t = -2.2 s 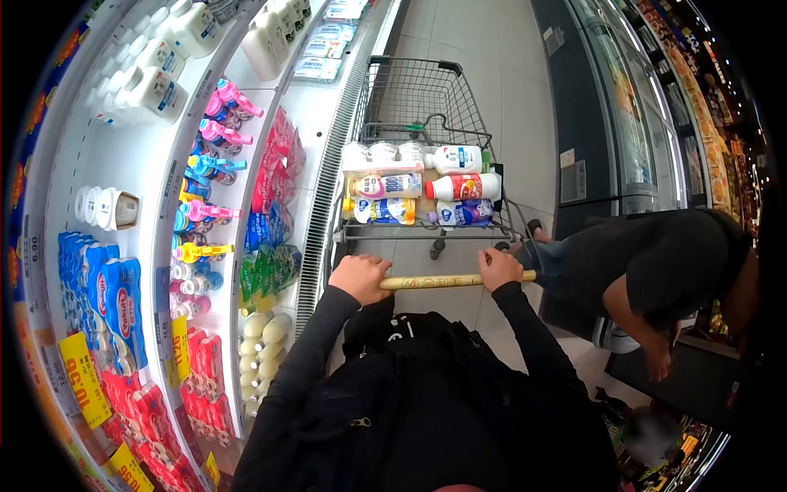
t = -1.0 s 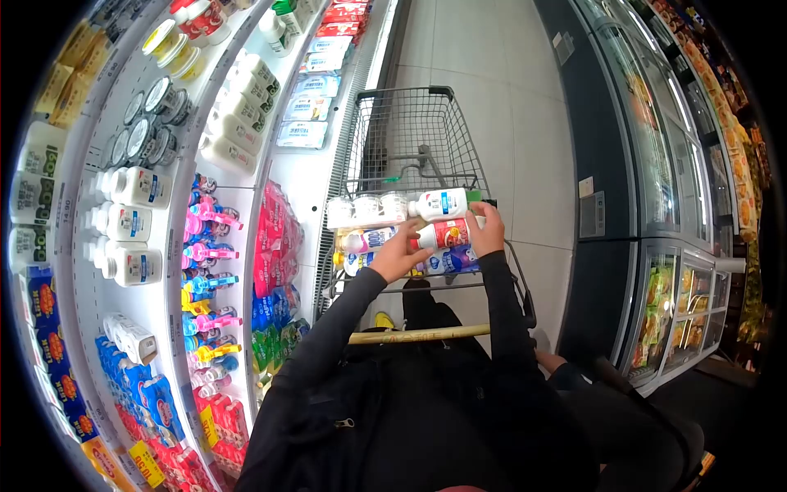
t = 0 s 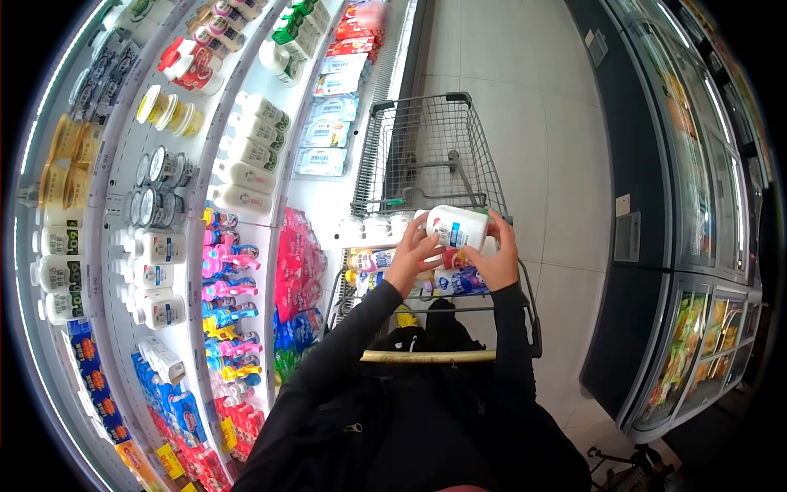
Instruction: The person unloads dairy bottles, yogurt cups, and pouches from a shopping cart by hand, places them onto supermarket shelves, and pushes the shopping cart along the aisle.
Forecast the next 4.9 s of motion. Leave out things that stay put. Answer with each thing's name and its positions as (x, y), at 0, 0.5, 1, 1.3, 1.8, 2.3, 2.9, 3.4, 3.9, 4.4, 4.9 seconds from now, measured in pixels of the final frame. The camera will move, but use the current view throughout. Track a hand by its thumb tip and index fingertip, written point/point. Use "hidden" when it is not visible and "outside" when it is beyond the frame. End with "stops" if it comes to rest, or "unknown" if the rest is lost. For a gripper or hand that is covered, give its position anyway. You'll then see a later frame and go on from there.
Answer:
metal shopping cart with yellow handle: (428, 224) (428, 224) (428, 224) (428, 224) (428, 224) (428, 224) (428, 224) (428, 224) (428, 224) (432, 187) (434, 173)
white yogurt bottle with blue label: (455, 228) (387, 251) (305, 281) (237, 297) (178, 303) (155, 292) (156, 283) stops
white bottle with red cap and red label: (457, 257) (457, 257) (457, 257) (457, 257) (457, 257) (457, 257) (457, 257) (457, 257) (457, 257) (464, 214) (469, 200)
beige drink bottle with gold cap and pink label: (371, 260) (371, 260) (371, 260) (371, 260) (371, 260) (371, 260) (371, 260) (371, 260) (371, 260) (395, 226) (394, 216)
left hand: (435, 236)/(427, 215) (383, 265)/(368, 207) (295, 305)/(292, 243) (238, 307)/(234, 261) (196, 324)/(178, 312) (187, 311)/(158, 308) (186, 312)/(165, 308) (266, 286)/(261, 279) (391, 309)/(389, 295) (433, 322)/(414, 323) (437, 306)/(421, 309)
right hand: (467, 249)/(487, 213) (411, 289)/(403, 236) (359, 302)/(320, 265) (265, 316)/(258, 281) (204, 319)/(187, 288) (177, 301)/(158, 271) (181, 296)/(166, 270) (273, 280)/(264, 271) (408, 289)/(414, 280) (435, 324)/(445, 320) (434, 310)/(443, 308)

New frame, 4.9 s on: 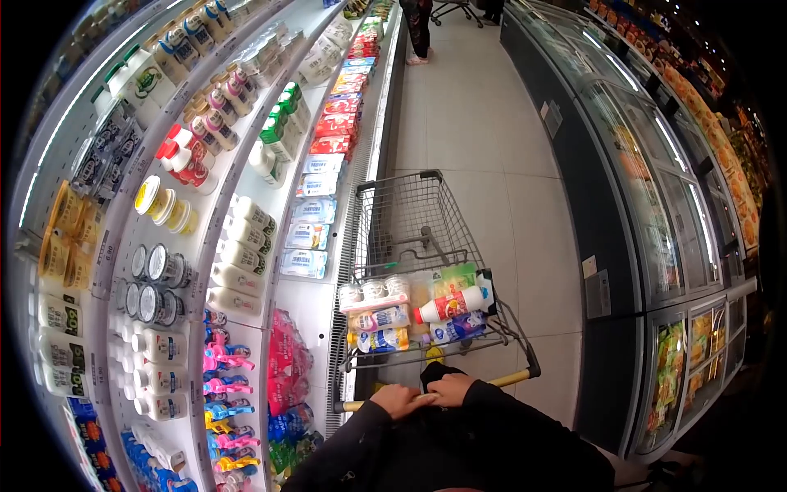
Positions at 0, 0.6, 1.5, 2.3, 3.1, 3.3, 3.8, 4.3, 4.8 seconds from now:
metal shopping cart with yellow handle: (416, 280) (421, 255) (419, 222) (412, 205) (401, 201) (401, 201) (416, 190) (420, 177) (412, 174)
white bottle with red cap and red label: (450, 305) (450, 276) (449, 236) (444, 215) (443, 224) (445, 222) (446, 205) (446, 192) (447, 191)
beige drink bottle with gold cap and pink label: (380, 319) (383, 289) (382, 249) (382, 229) (386, 230) (386, 230) (387, 211) (389, 200) (388, 192)
left hand: (431, 398)/(416, 401) (434, 368)/(414, 367) (425, 313)/(409, 318) (424, 284)/(405, 295) (426, 255)/(419, 256) (424, 250)/(417, 252) (430, 238)/(423, 242) (428, 223)/(422, 227) (347, 3)/outside
right hand: (428, 401)/(435, 397) (428, 370)/(436, 362) (420, 329)/(433, 314) (418, 299)/(433, 288) (439, 235)/(432, 211) (441, 231)/(431, 206) (444, 208)/(434, 187) (445, 197)/(436, 177) (444, 198)/(435, 178)

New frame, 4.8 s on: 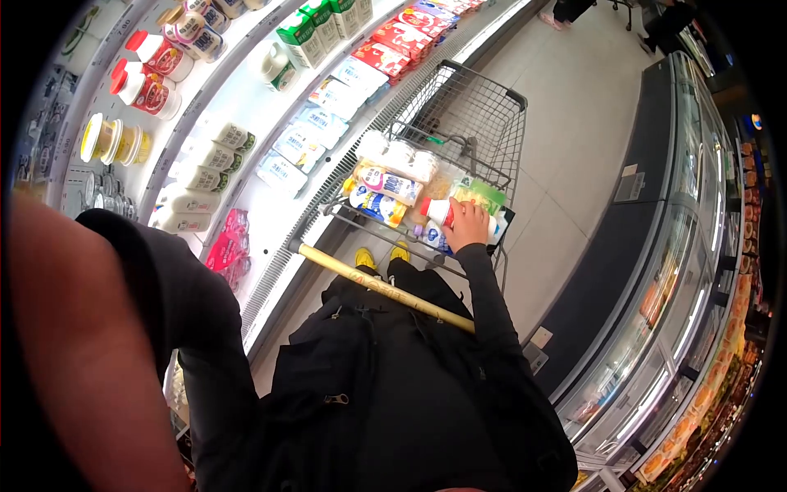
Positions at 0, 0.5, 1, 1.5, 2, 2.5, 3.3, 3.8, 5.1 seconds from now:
metal shopping cart with yellow handle: (440, 170) (440, 170) (440, 170) (440, 170) (440, 170) (440, 170) (440, 170) (440, 170) (466, 147)
white bottle with red cap and red label: (457, 215) (455, 213) (456, 212) (438, 196) (278, 139) (161, 75) stops
beige drink bottle with gold cap and pink label: (389, 183) (389, 183) (389, 183) (389, 183) (389, 183) (389, 183) (389, 183) (389, 183) (412, 156)
right hand: (445, 228)/(452, 200) (447, 226)/(452, 199) (448, 225)/(454, 196) (417, 207)/(453, 178) (256, 160)/(273, 119) (144, 103)/(159, 63) (167, 93)/(176, 57) (417, 185)/(425, 180) (483, 261)/(482, 272)

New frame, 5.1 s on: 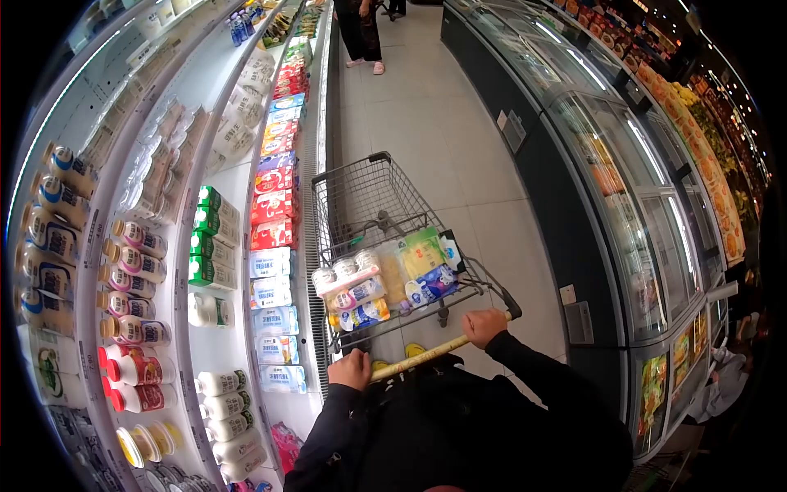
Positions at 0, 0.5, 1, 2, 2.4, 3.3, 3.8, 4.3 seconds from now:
metal shopping cart with yellow handle: (384, 252) (379, 250) (375, 251) (368, 261) stops
left hand: (366, 355)/(360, 360) (360, 345)/(354, 352) stops

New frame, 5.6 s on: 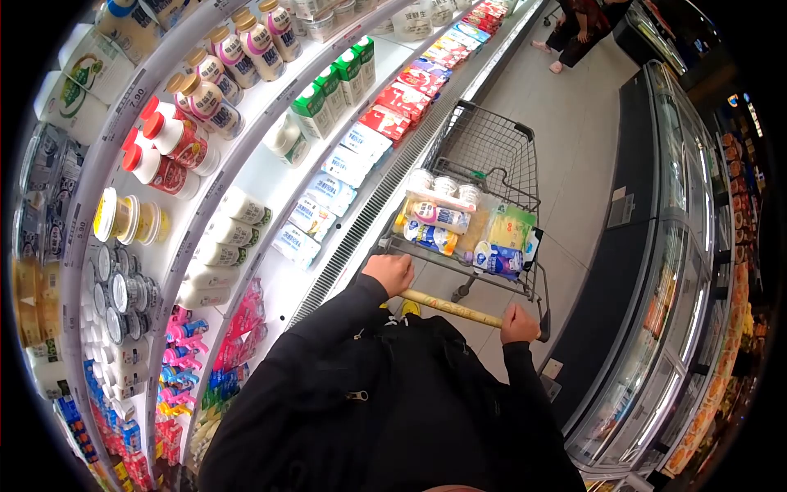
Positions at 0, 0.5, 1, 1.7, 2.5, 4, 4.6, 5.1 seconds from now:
beige drink bottle with gold cap and pink label: (438, 215) (443, 217) (446, 217) (460, 221) (345, 147) (228, 72) (237, 70) (237, 70)
left hand: (410, 267)/(401, 268) (412, 266)/(403, 268) (413, 265)/(404, 265) (416, 261)/(406, 259) (362, 188)/(333, 152) (273, 117)/(246, 92) (385, 186)/(386, 159) (415, 263)/(411, 259)
right hand: (512, 306)/(512, 314) (512, 305)/(513, 316) (460, 240)/(466, 224) (465, 233)/(479, 216) (366, 172)/(360, 158) (294, 107)/(300, 83) (460, 245)/(464, 237) (496, 282)/(498, 284)

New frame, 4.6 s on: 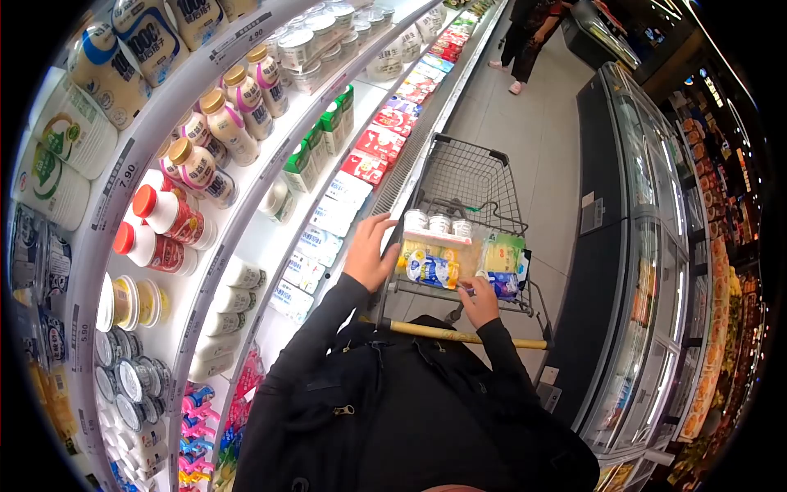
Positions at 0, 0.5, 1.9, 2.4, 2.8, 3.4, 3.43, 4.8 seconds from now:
metal shopping cart with yellow handle: (465, 234) (467, 237) (469, 235) (467, 235) (463, 237) (456, 269) (456, 270) (456, 284)
left hand: (395, 248)/(394, 223) (424, 312)/(419, 309) (413, 298)/(408, 297) (417, 302)/(411, 301) (415, 304)/(408, 303) (408, 317)/(399, 315) stops
right hand: (463, 290)/(466, 282) (498, 316)/(499, 317) (501, 318)/(503, 321) (496, 316)/(498, 318) (490, 314)/(493, 320) (478, 325)/(482, 329) stops

